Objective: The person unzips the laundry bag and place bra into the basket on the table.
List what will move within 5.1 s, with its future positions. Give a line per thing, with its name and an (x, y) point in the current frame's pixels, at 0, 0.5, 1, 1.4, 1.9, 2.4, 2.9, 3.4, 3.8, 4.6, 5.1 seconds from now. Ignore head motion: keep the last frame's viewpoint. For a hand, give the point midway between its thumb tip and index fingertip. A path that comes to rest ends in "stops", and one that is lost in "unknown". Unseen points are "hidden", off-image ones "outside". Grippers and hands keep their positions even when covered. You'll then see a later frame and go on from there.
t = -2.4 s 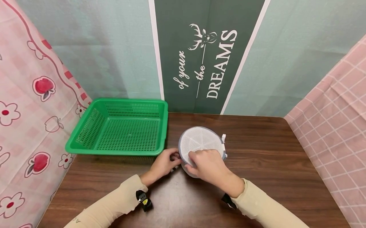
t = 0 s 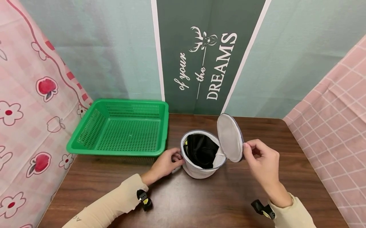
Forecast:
left hand: (187, 159) (187, 159) (187, 159) (187, 158) (187, 159) (187, 159) (187, 160) (188, 159) (187, 160) (185, 165) (184, 173)
right hand: (251, 147) (263, 146) (271, 149) (274, 157) (271, 166) (260, 173) (252, 168) (231, 171) (225, 167) (227, 164) (228, 164)

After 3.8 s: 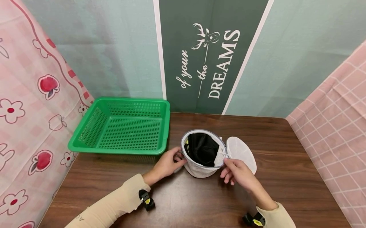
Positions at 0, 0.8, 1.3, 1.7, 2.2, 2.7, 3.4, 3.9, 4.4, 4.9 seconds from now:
left hand: (189, 159) (187, 164) (185, 172) (180, 160) (189, 139) (193, 137) (197, 136) (199, 142) stops

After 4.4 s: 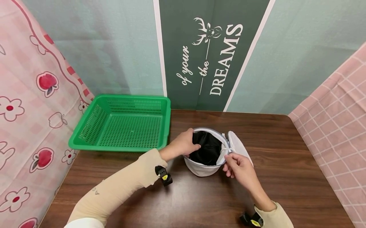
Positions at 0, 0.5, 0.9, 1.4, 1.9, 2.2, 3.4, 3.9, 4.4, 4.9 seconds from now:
black bra: (205, 148) (205, 147) (206, 146) (206, 144) (207, 143) (207, 141) (207, 125) (198, 107) (179, 83) (155, 86)
left hand: (201, 139) (200, 138) (201, 136) (202, 133) (202, 132) (201, 130) (197, 113) (185, 97) (164, 77) (139, 79)

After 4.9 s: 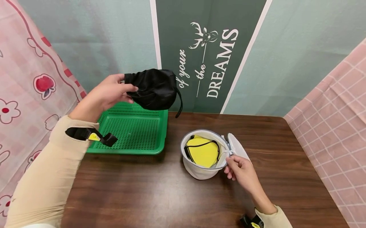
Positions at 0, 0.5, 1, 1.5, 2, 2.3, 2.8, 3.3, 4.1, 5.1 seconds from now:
black bra: (152, 89) (131, 97) (130, 108) (139, 115) (146, 118) (147, 120) (147, 124) (147, 130) (145, 134) (142, 128)
left hand: (136, 81) (117, 94) (116, 108) (123, 115) (134, 119) (136, 121) (139, 125) (140, 128) (138, 135) (145, 123)

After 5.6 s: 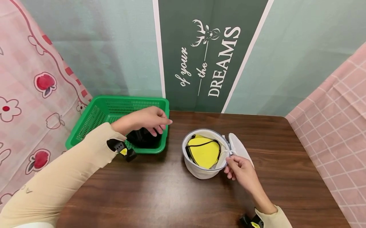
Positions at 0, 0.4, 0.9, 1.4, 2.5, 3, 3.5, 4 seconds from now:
left hand: (171, 125) (187, 129) (203, 138) (204, 143) (200, 146) (201, 151) (202, 146) (203, 142)

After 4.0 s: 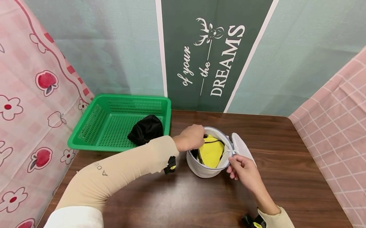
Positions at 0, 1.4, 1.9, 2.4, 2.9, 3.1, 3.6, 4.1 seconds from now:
yellow bra with black straps: (209, 151) (208, 140) (208, 137) (209, 134) (208, 131) (212, 128) (211, 115) hidden
left hand: (205, 142) (201, 128) (201, 126) (204, 125) (202, 120) (203, 117) (200, 105) unknown

